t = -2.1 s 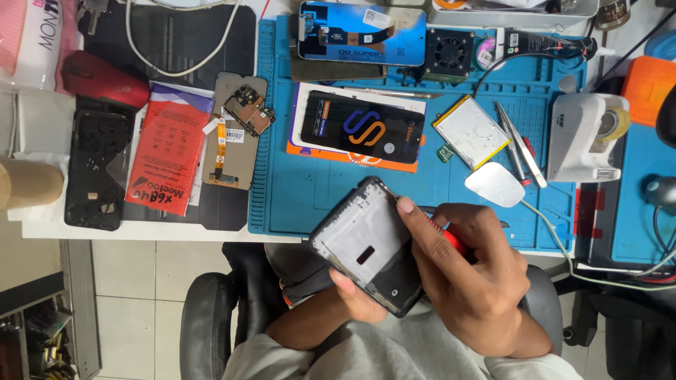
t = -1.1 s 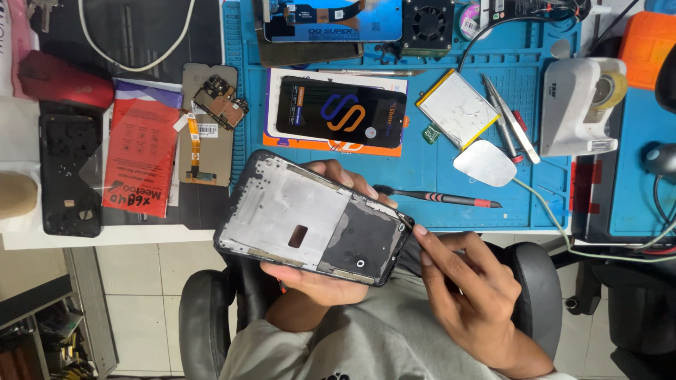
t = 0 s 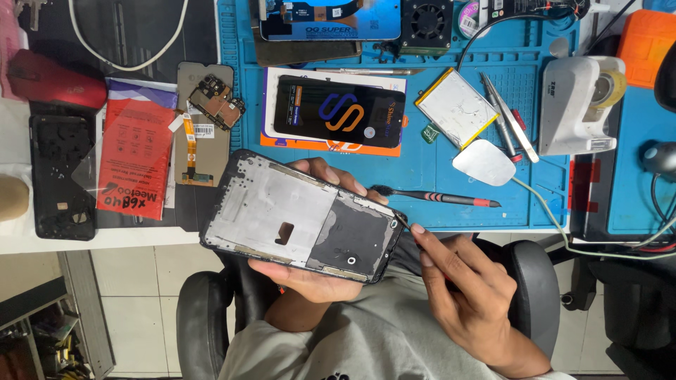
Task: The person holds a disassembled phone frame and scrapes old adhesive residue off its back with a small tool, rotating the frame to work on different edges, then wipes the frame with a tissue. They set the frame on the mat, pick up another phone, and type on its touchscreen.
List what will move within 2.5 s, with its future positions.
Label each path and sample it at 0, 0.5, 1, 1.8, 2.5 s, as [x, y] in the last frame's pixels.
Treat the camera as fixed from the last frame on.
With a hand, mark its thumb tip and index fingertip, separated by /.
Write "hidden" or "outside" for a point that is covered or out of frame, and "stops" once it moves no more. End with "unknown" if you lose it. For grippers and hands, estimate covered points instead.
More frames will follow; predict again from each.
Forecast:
silver and black phone frame: [303, 216] [311, 217] [324, 212] [330, 208] [370, 216]
red and black screwdriver: [407, 223] [400, 217] [393, 207] [395, 209] [398, 174]
left hand: [243, 272]/[306, 171] [255, 268]/[322, 174] [281, 262]/[346, 172] [283, 251]/[357, 170] [317, 237]/[383, 169]
right hand: [426, 250]/[422, 223] [419, 251]/[411, 220] [417, 242]/[405, 207] [419, 240]/[406, 208] [426, 212]/[416, 181]

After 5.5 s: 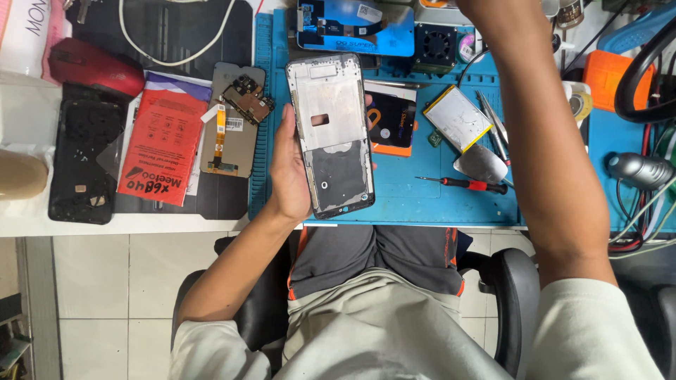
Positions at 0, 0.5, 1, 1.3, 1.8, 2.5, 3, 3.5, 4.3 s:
silver and black phone frame: [331, 135] [351, 153] [367, 168] [395, 180] [413, 182] [406, 183] [391, 196] [395, 205] [398, 213]
black and red cleaning brush: hidden [425, 96] [437, 183] [461, 213] [476, 223] [479, 222] [461, 223] [456, 215] [458, 190]
left hand: [285, 105]/[353, 90] [306, 118]/[381, 121] [328, 137]/[393, 135] [361, 147]/[418, 147] [384, 146]/[438, 150] [370, 147]/[430, 153] [353, 218]/[398, 156] [348, 227]/[390, 162] [344, 222]/[414, 184]

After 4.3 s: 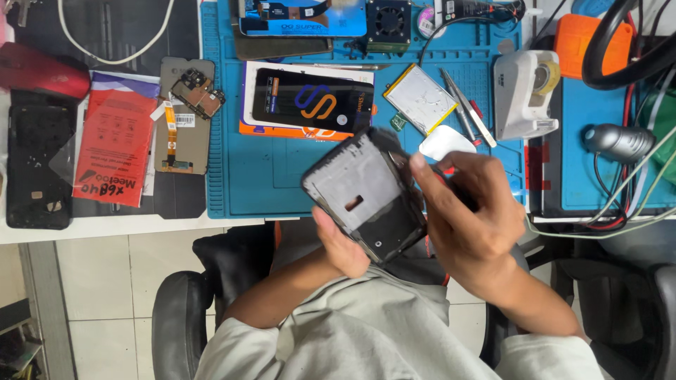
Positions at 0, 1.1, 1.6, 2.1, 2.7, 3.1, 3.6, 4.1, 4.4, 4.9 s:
silver and black phone frame: [368, 196] [386, 209] [348, 137] [342, 127] [282, 127] [284, 133] [290, 138] [313, 145] [326, 147] [348, 160]
black and red cleaning brush: [423, 168] [449, 150] [361, 195] [354, 201] [376, 217] [414, 172] [400, 204] [423, 186] [424, 185] [415, 177]
left hand: [308, 209]/[386, 166] [340, 177]/[423, 190] [290, 130]/[377, 115] [260, 125]/[343, 79] [204, 153]/[306, 98] [206, 159]/[296, 100] [212, 160]/[297, 105] [228, 155]/[326, 112] [246, 152]/[336, 108] [285, 160]/[359, 131]
right hand: [439, 190]/[420, 167] [477, 151]/[441, 133] [392, 216]/[363, 179] [393, 232]/[364, 188] [396, 229]/[375, 206] [426, 214]/[403, 184] [425, 219]/[404, 194] [437, 203]/[419, 177] [434, 203]/[418, 178] [443, 206]/[415, 172]

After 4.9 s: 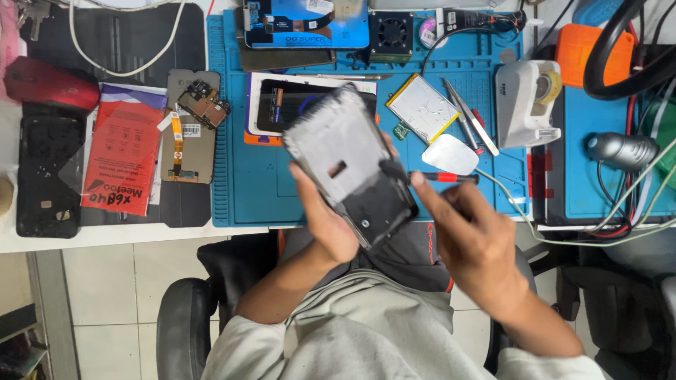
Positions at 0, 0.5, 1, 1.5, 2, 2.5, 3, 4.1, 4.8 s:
silver and black phone frame: [351, 167] [343, 168] [386, 200] [388, 212] [389, 212] [340, 154] [322, 133] [301, 150] [304, 175]
black and red cleaning brush: [417, 183] [410, 184] [462, 150] [446, 162] [447, 165] [425, 211] [423, 202] [415, 215] [429, 221]
left hand: [289, 167]/[361, 138] [292, 171]/[366, 140] [335, 171]/[415, 187] [347, 175]/[420, 195] [349, 173]/[418, 191] [291, 134]/[377, 131] [257, 122]/[348, 101] [228, 195]/[314, 127] [230, 222]/[316, 149]
right hand: [446, 212]/[417, 179] [437, 201]/[409, 170] [471, 160]/[438, 147] [482, 159]/[432, 147] [475, 164]/[433, 149] [459, 225]/[422, 198] [447, 226]/[420, 196] [438, 234]/[419, 202] [445, 241]/[423, 210]

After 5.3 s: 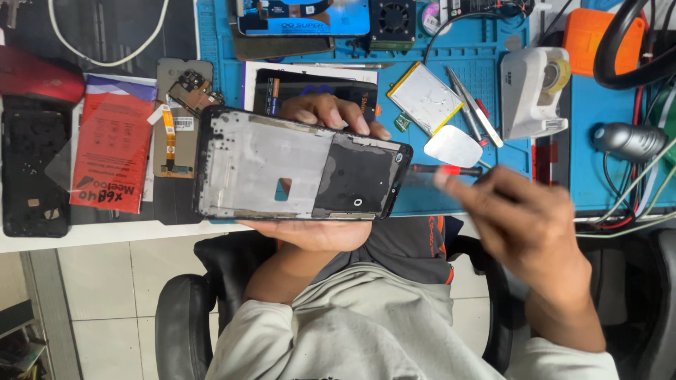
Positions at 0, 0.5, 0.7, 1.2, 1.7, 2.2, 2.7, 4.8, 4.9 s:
silver and black phone frame: [302, 166] [324, 143] [365, 147] [397, 171] [386, 144] [329, 110] [291, 107] [317, 181] [313, 180]
black and red cleaning brush: [444, 183] [463, 165] [446, 133] [446, 113] [399, 164] [395, 181] [420, 175] [490, 122] [490, 122]
left hand: [232, 223]/[319, 141] [250, 169]/[343, 113] [297, 158]/[363, 103] [350, 127]/[426, 140] [329, 107]/[408, 113] [267, 95]/[365, 84] [218, 120]/[325, 81] [282, 222]/[300, 148] [273, 208]/[293, 149]
right hand: [469, 195]/[446, 167] [464, 169]/[444, 147] [463, 150]/[434, 123] [479, 136]/[426, 118] [443, 192]/[381, 154] [442, 218]/[392, 174] [440, 215]/[407, 179] unknown

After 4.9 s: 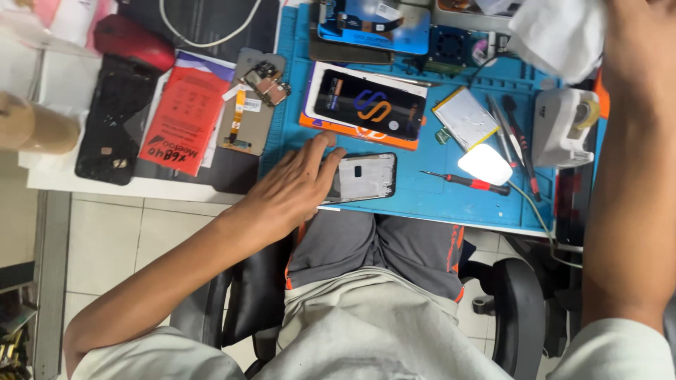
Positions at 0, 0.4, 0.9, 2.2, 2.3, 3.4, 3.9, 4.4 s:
silver and black phone frame: [351, 177] [342, 169] [318, 166] [354, 193] [366, 196] [356, 158] [336, 139] [319, 138]
white tissue: [558, 37] [411, 136] [327, 157] [397, 143] [393, 148] [402, 188] [413, 201] [435, 185]
left hand: [308, 199]/[339, 146] [340, 197]/[338, 99] [324, 185]/[302, 116] [307, 129]/[379, 117] [318, 133]/[390, 130] [299, 70]/[374, 66] [255, 92]/[322, 56] [226, 113]/[304, 66]
right hand: [599, 3]/outside [413, 133]/[430, 121] [336, 172]/[326, 153] [398, 160]/[398, 142] [399, 166]/[400, 156] [407, 194]/[403, 190] [419, 214]/[406, 198] [443, 196]/[436, 178]

